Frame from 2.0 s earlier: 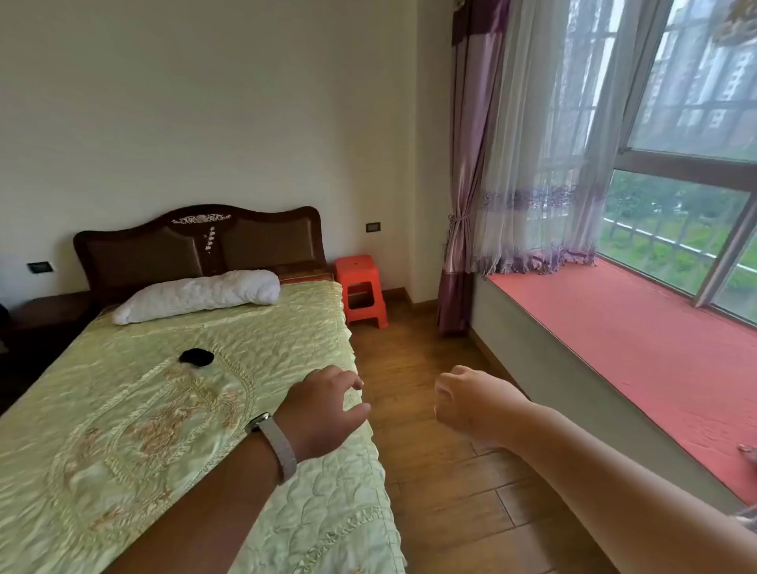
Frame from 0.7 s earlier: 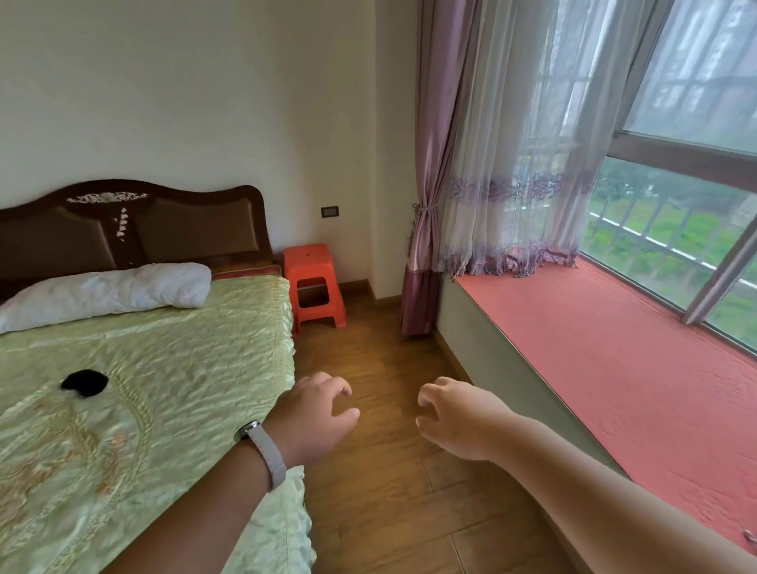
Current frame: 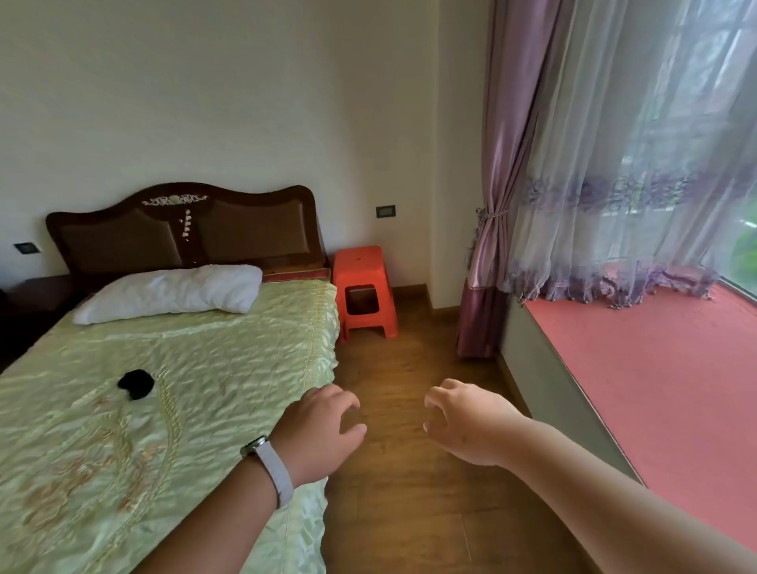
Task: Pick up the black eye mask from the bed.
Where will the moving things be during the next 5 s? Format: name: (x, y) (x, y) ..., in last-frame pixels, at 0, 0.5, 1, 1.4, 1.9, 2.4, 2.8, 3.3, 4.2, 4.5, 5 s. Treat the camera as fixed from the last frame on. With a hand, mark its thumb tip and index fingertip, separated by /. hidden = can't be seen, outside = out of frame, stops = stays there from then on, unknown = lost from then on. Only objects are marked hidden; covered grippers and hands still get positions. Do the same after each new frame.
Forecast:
left hand: (365, 419)/(361, 402) (347, 341)/(338, 332) (298, 277)/(294, 273) (275, 267)/(270, 264) (265, 243)/(256, 243) (227, 255)/(214, 260) (183, 270)/(171, 275) (161, 281)/(152, 289) (140, 345)/(144, 344) (142, 372)/(143, 370) (139, 391)/(139, 391)
right hand: (423, 419)/(423, 395) (393, 333)/(386, 317) (326, 270)/(323, 259) (297, 260)/(292, 252) (283, 238)/(277, 236) (243, 244)/(231, 245) (203, 252)/(192, 253) (172, 261)/(163, 265) (156, 317)/(153, 322) (155, 349)/(151, 351) (146, 370)/(147, 371)

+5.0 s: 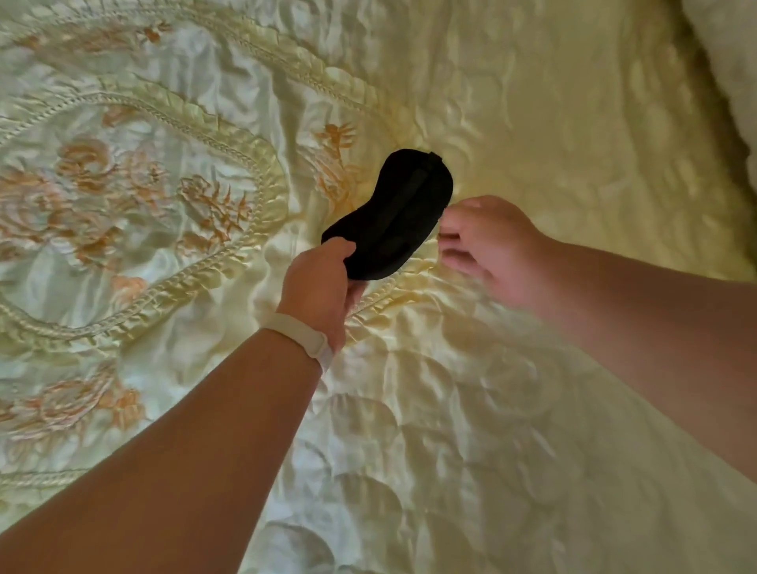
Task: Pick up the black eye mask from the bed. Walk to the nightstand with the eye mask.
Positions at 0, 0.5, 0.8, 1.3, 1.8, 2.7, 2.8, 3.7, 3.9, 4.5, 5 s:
black eye mask with light blue reverse side: (395, 217) (384, 237) (378, 284) (418, 312) hidden hidden hidden hidden hidden hidden hidden
left hand: (351, 252)/(358, 246) (359, 284)/(363, 259) (347, 334)/(355, 309) (343, 293)/(406, 264) unknown
right hand: (441, 225)/(440, 227) (423, 218)/(419, 213) (423, 251)/(420, 254) (607, 319)/(688, 310) unknown

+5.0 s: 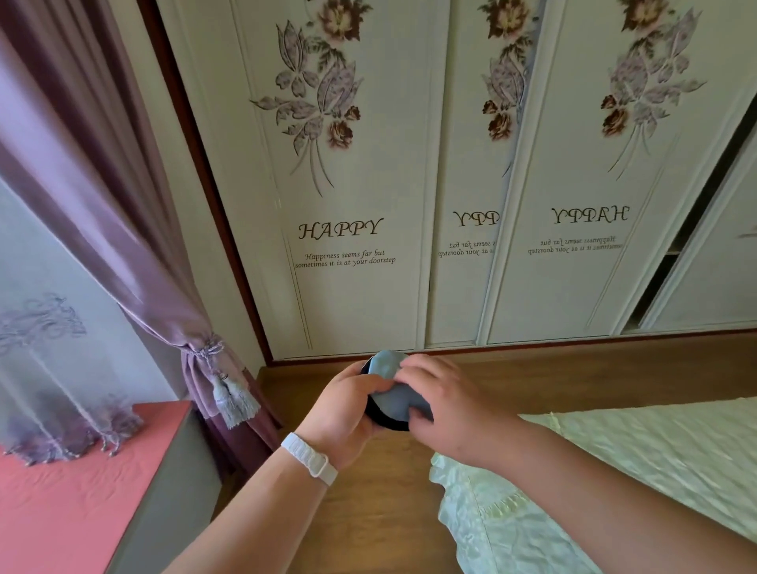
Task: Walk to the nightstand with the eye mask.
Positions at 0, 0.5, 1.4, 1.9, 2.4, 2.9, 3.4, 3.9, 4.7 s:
black eye mask with light blue reverse side: (393, 391) (330, 290) (413, 224) (465, 216) (474, 194) (522, 200) (620, 200) (690, 202) outside
left hand: (393, 388)/(400, 370) (326, 287)/(339, 281) (411, 221)/(421, 222) (463, 214)/(474, 216) (473, 194)/(485, 195) (522, 200)/(534, 202) (620, 199)/(634, 202) (690, 200)/(705, 203) outside
right hand: (417, 407)/(395, 377) (338, 296)/(330, 277) (418, 230)/(415, 216) (468, 222)/(466, 208) (473, 199)/(476, 188) (520, 202)/(525, 192) (619, 203)/(624, 194) (689, 206)/(695, 194) outside

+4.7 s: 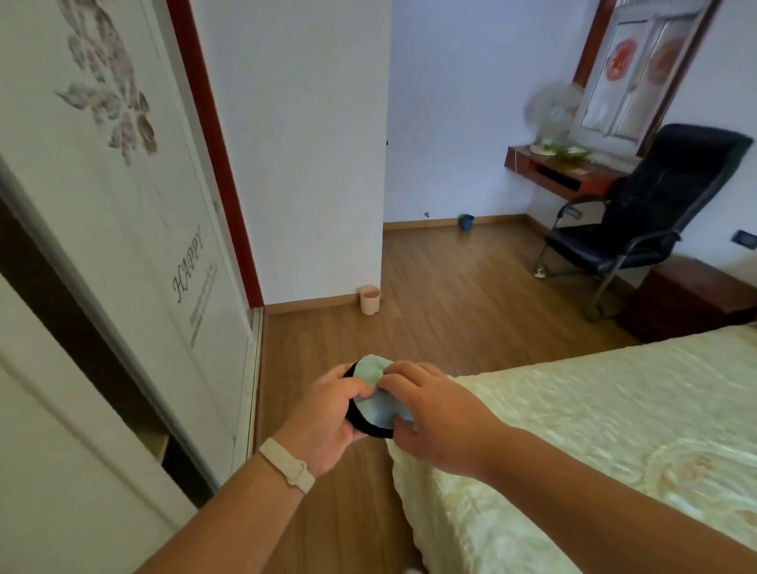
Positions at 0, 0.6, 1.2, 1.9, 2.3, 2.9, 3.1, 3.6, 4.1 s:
black eye mask with light blue reverse side: (375, 396) (403, 269) (352, 220) (362, 196) (419, 178) (499, 177) (517, 175) (559, 173) (620, 177)
left hand: (371, 394)/(382, 370) (401, 266)/(405, 256) (350, 220)/(356, 213) (361, 196)/(368, 193) (417, 179)/(426, 175) (497, 176)/(507, 177) (516, 175)/(525, 176) (559, 173)/(569, 174) (619, 176)/(628, 178)
right hand: (391, 422)/(373, 385) (414, 281)/(404, 260) (356, 226)/(349, 210) (366, 197)/(361, 186) (421, 182)/(420, 172) (498, 180)/(501, 170) (514, 177)/(519, 168) (557, 175)/(564, 167) (619, 179)/(624, 171)

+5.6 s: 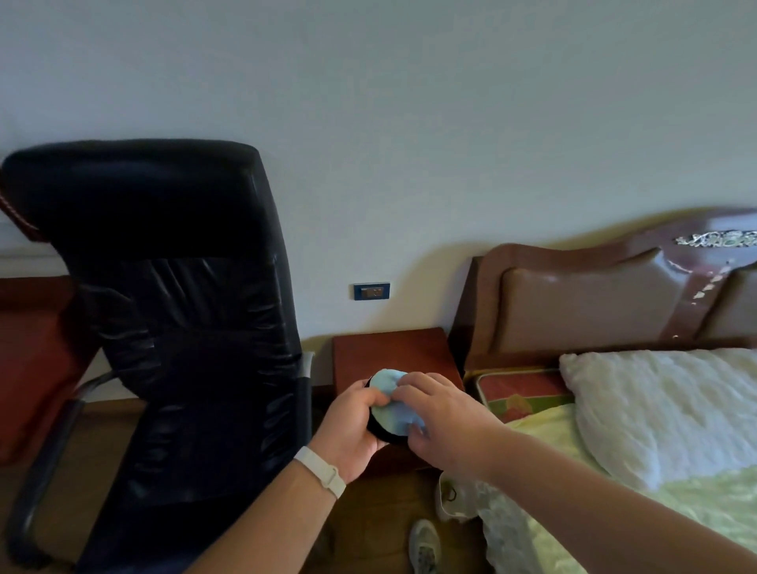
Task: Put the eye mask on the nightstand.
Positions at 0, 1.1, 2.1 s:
black eye mask with light blue reverse side: (393, 406) (399, 314) (392, 338)
left hand: (386, 403)/(394, 382) (398, 315)/(401, 310) (382, 342)/(381, 338)
right hand: (409, 428)/(386, 395) (407, 318)/(402, 308) (398, 345)/(392, 342)

